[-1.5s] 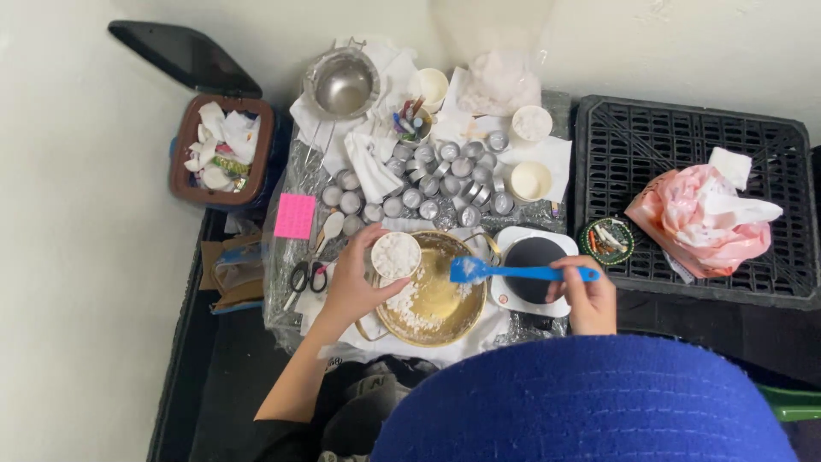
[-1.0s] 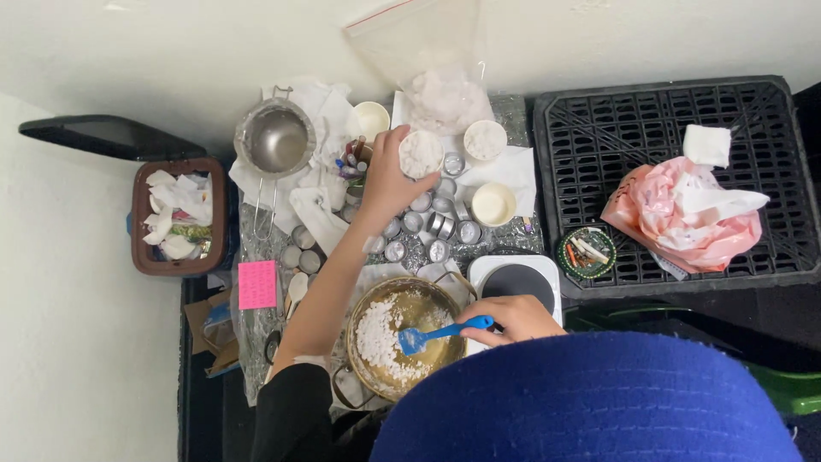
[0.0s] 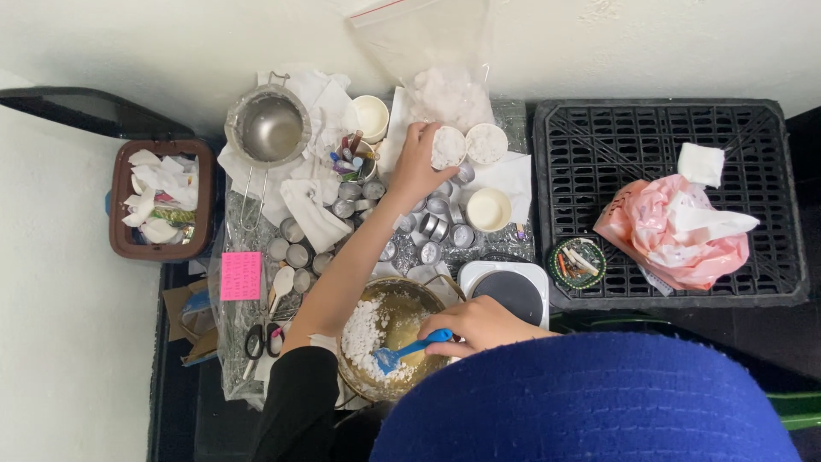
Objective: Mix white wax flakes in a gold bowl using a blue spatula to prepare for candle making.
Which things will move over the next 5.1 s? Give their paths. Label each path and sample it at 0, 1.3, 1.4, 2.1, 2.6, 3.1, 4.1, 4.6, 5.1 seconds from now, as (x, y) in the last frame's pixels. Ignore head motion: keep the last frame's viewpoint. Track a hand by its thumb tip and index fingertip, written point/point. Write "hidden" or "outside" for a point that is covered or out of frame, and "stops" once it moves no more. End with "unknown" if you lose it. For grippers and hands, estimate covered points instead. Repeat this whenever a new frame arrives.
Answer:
blue spatula: (410, 349) (413, 323) (413, 323) (466, 280) (402, 275) (435, 340) (462, 340) (428, 338) (473, 333)
paper cup full of wax flakes: (446, 148) (432, 136) stops
white paper cup: (488, 209) (493, 195) (492, 193) (258, 316) (249, 374) (290, 370) (336, 349) (330, 334) (328, 337)
left hand: (456, 171)/(437, 122) (487, 222)/(483, 176) (488, 220)/(481, 174) (279, 334)/(221, 304) (273, 397)/(214, 367) (316, 394)/(261, 362) (358, 379)/(317, 340) (345, 361)/(306, 322) (339, 369)/(312, 320)
right hand: (431, 356)/(427, 341) (434, 309)/(441, 295) (435, 309)/(441, 296) (513, 284)/(512, 278) (415, 240)/(413, 237) (488, 343)/(480, 342) (501, 361)/(503, 354) (450, 337)/(449, 329) (516, 310)/(516, 310)

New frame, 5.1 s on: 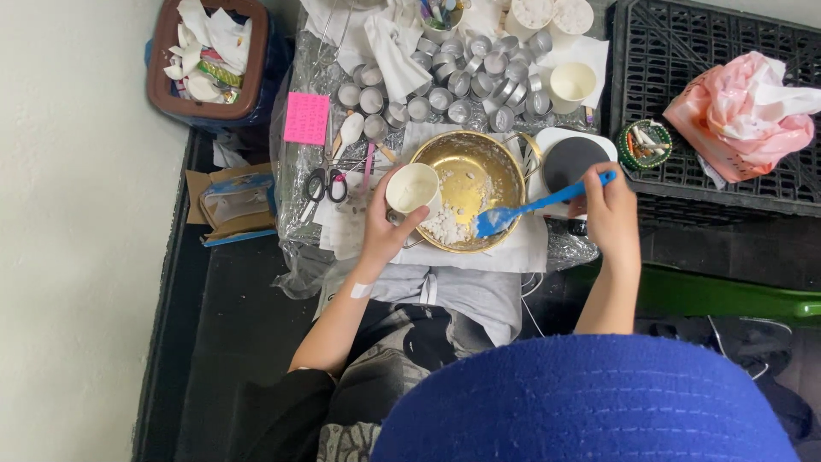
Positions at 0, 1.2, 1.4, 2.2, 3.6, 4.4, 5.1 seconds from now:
blue spatula: (541, 203) (535, 230) (554, 227) (484, 215) (489, 180) (525, 205) (505, 235)
white paper cup: (413, 190) (457, 205) (445, 202) (391, 182) (384, 180) (420, 194) (386, 178)
left hand: (427, 210)/(404, 168) (473, 235)/(450, 179) (461, 232)/(438, 177) (414, 205)/(375, 161) (409, 206)/(372, 158) (439, 219)/(408, 168) (411, 204)/(375, 157)
right hand: (588, 172)/(586, 177) (597, 268)/(601, 254) (611, 270)/(617, 259) (531, 224)/(524, 226) (529, 166)/(525, 166) (588, 231)/(579, 227) (557, 233)/(552, 236)

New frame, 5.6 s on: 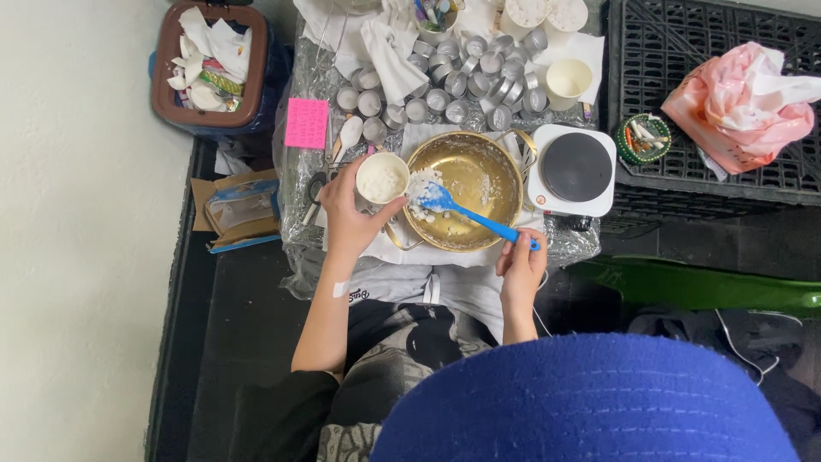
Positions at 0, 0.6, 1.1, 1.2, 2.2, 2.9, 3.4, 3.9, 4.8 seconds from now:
blue spatula: (476, 218) (519, 224) (511, 192) (494, 191) (527, 206) (508, 228) (475, 215) (514, 216) (474, 219)
white paper cup: (382, 180) (440, 194) (399, 184) (394, 182) (417, 193) (388, 181) (386, 183) (429, 193) (385, 178)
left hand: (406, 202)/(370, 157) (457, 224)/(430, 169) (422, 207)/(391, 163) (415, 207)/(380, 161) (434, 217)/(403, 169) (410, 207)/(375, 160) (407, 208)/(370, 161) (445, 221)/(417, 167) (408, 204)/(367, 154)
right hand: (526, 235)/(517, 236) (577, 257)/(579, 250) (559, 209)/(558, 211) (541, 206)/(539, 207) (593, 233)/(583, 230) (564, 233)/(559, 236) (524, 231)/(516, 232) (575, 253)/(572, 248) (517, 233)/(515, 235)

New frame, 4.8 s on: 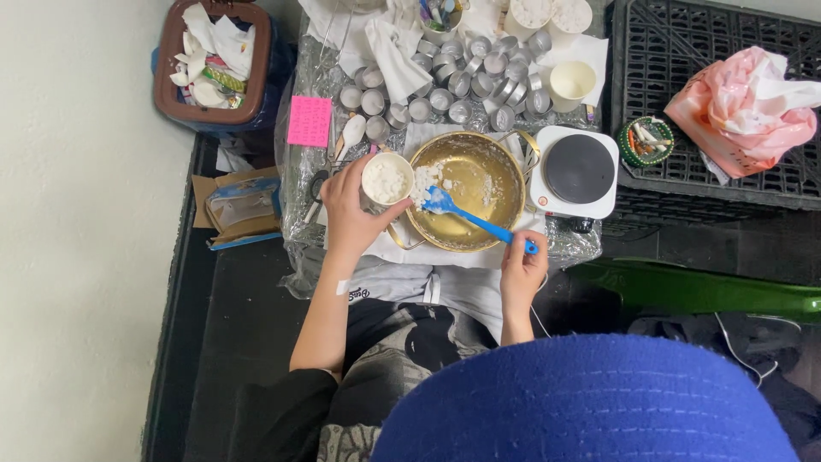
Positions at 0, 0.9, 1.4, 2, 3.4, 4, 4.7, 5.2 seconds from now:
blue spatula: (476, 221) (514, 194) (514, 201) (478, 198) (449, 150) (441, 155) (456, 146) (534, 138)
white paper cup: (387, 178) (426, 186) (389, 181) (376, 174) (376, 179) (376, 180) (377, 185) (393, 185)
left hand: (411, 204)/(370, 154) (443, 212)/(414, 161) (412, 204)/(377, 160) (399, 195)/(360, 154) (394, 201)/(362, 156) (394, 203)/(361, 159) (395, 209)/(363, 163) (412, 205)/(375, 164)
right hand: (518, 235)/(517, 236) (580, 217)/(573, 215) (563, 203)/(556, 207) (532, 200)/(521, 202) (474, 103)/(478, 121) (451, 105)/(454, 120) (481, 86)/(479, 105) (571, 101)/(566, 109)

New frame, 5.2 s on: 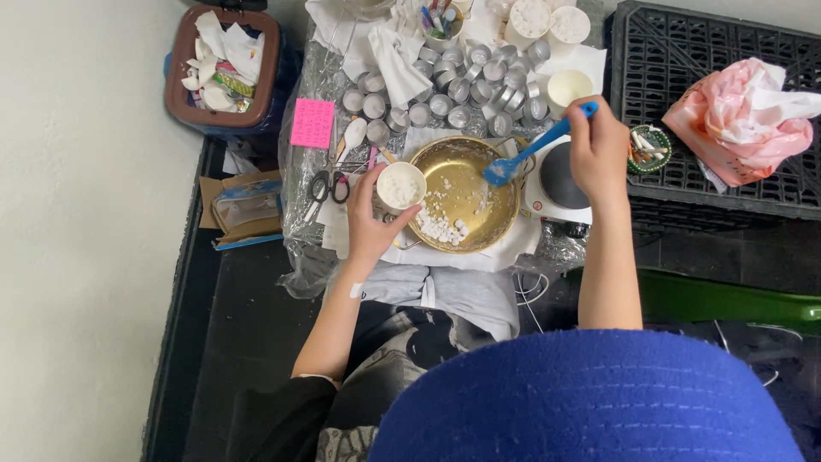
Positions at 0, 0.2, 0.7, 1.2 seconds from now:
blue spatula: (539, 142) (524, 131) (508, 164) (500, 143)
right hand: (575, 106)/(570, 114) (538, 104)/(544, 105) (533, 116)/(530, 123) (525, 100)/(527, 103)

